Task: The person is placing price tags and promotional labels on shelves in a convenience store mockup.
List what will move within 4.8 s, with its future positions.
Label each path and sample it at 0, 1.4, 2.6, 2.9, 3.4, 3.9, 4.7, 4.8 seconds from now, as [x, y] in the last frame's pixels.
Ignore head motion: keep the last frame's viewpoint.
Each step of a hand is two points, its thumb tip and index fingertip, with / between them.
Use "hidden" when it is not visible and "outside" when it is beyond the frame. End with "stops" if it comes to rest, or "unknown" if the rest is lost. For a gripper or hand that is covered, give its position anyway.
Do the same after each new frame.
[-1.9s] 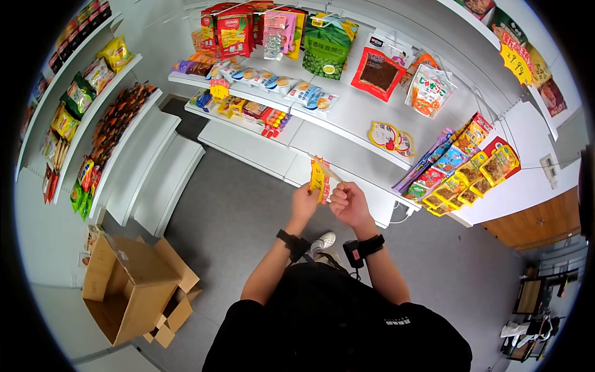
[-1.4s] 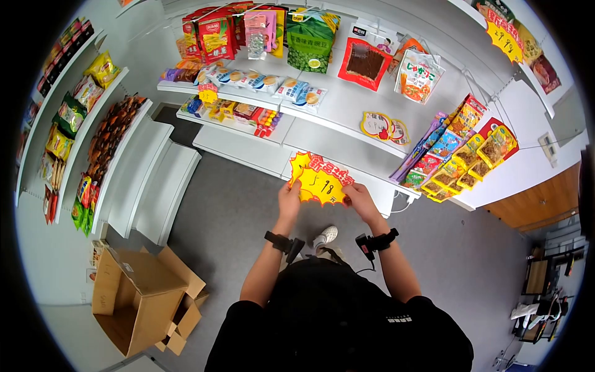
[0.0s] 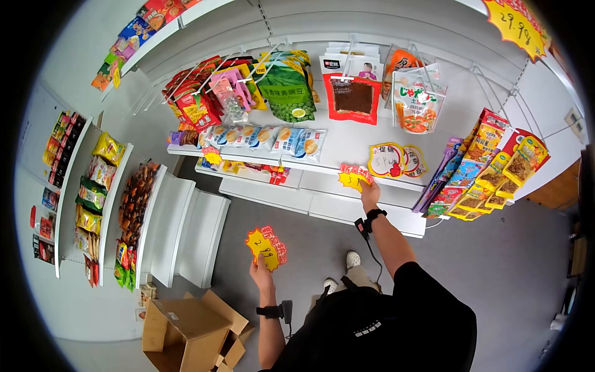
yellow starburst price tag 2.99: [264, 247] [264, 248] [272, 247] [280, 242] [278, 246] [265, 248] [257, 220] [258, 220]
left hand: [260, 254]/[264, 252] [259, 254]/[263, 253] [268, 254]/[271, 251] [273, 249]/[279, 246] [260, 258]/[272, 256] [257, 260]/[264, 253] [263, 233]/[260, 226] [263, 232]/[261, 227]
right hand: [361, 180]/[364, 178] [352, 175]/[349, 179] [372, 184]/[367, 185] [347, 212]/[342, 215] [298, 248]/[298, 245] [284, 243]/[280, 240] [272, 219]/[270, 220] [271, 218]/[269, 220]

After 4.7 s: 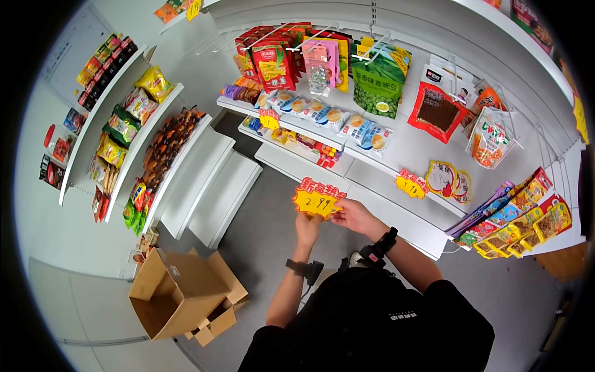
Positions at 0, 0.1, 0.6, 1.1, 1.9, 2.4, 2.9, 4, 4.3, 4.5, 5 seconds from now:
yellow starburst price tag 2.99: [319, 199] [318, 199] [304, 199] [263, 192] [222, 205] [211, 183] [257, 152] [282, 151] stops
yellow starburst price tag 9.98: hidden hidden [309, 213] [268, 205] [212, 197] [208, 184] [225, 192] [243, 202] [244, 203] [246, 205] [239, 202]
left hand: [320, 214]/[319, 206] [318, 213]/[317, 207] [300, 213]/[302, 210] [262, 205]/[265, 204] [210, 203]/[216, 202] [208, 189]/[213, 189] [222, 194]/[226, 195] [240, 204]/[244, 206] [242, 204]/[245, 207] [243, 207]/[247, 209] [236, 204]/[240, 206]
right hand: [336, 203]/[332, 203] [336, 201]/[332, 203] [320, 200]/[315, 198] [274, 192]/[270, 190] [231, 200]/[225, 196] [218, 186]/[220, 183] [260, 151]/[263, 153] [286, 153]/[287, 150] [286, 151]/[288, 149] stops

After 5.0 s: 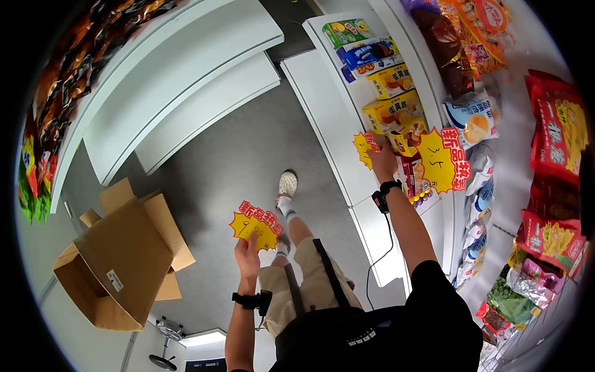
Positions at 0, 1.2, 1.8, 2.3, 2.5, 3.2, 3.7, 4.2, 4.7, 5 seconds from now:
yellow starburst price tag 9.98: [256, 226] outside outside [147, 370] [94, 330] hidden hidden hidden hidden hidden
left hand: [252, 233]/[258, 234] outside outside outside [119, 365]/[122, 357] unknown
right hand: [368, 151]/[382, 149] outside outside outside outside/[75, 324] unknown

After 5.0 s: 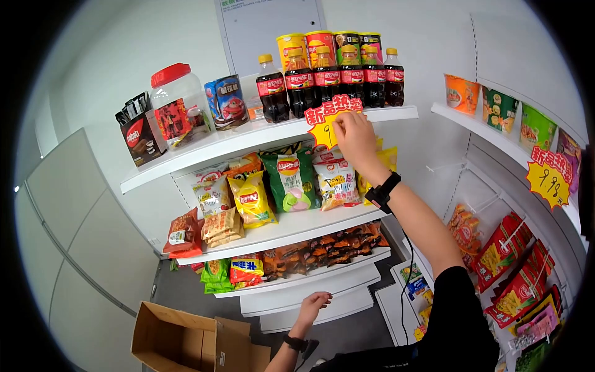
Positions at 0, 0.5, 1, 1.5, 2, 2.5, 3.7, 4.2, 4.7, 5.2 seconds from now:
right hand: [336, 124]/[341, 124] [344, 121]/[347, 123] [334, 122]/[338, 124] [375, 155]/[375, 155] [404, 256]/[401, 255] [436, 313]/[433, 311] unknown

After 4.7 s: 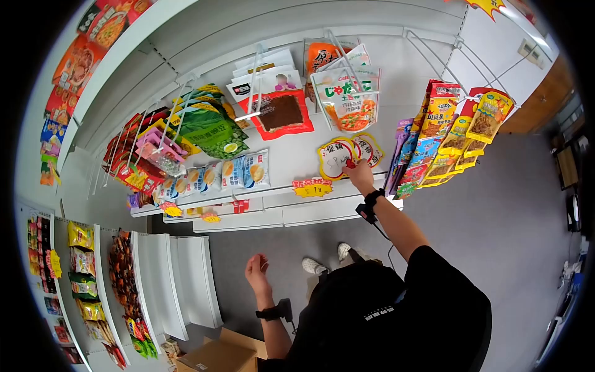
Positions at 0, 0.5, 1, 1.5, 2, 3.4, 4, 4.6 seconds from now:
round promotional label 5.8: [337, 158] [339, 158] [342, 153] [336, 159] [321, 194] [309, 212] [307, 212] [324, 203]
round promotional label bunch 6.68: [351, 145] [353, 145] [350, 139] [343, 141] [314, 174] [301, 191] [298, 192] [287, 194]
left hand: [256, 256]/[260, 255] [264, 248]/[268, 247] [266, 234]/[271, 234] [292, 208]/[296, 207] [297, 194]/[296, 187] [277, 197]/[288, 200] [272, 198]/[283, 201] [268, 198]/[273, 199]
right hand: [344, 170]/[359, 164] [349, 168]/[354, 166] [355, 155]/[357, 155] [354, 159]/[355, 156] [339, 182]/[338, 177] [330, 199]/[326, 197] [331, 201]/[329, 199] [355, 198]/[354, 194]

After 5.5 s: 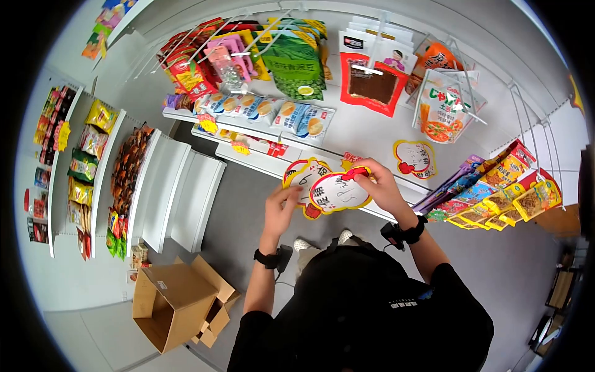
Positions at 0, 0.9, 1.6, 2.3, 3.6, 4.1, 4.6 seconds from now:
round promotional label 5.8: [339, 192] [237, 221] [174, 246] [159, 240] [109, 143] stops
round promotional label bunch 6.68: [305, 180] [232, 241] [196, 258] [166, 252] [130, 198] stops
left hand: [299, 194]/[300, 189] [225, 231]/[227, 228] [185, 257]/[186, 253] [160, 250]/[161, 250] [128, 203]/[129, 203] stops
right hand: [357, 177]/[353, 170] [233, 220]/[237, 215] [174, 245]/[175, 244] [160, 236]/[162, 233] [110, 140]/[112, 137] [108, 138]/[109, 130] [108, 147]/[110, 144]

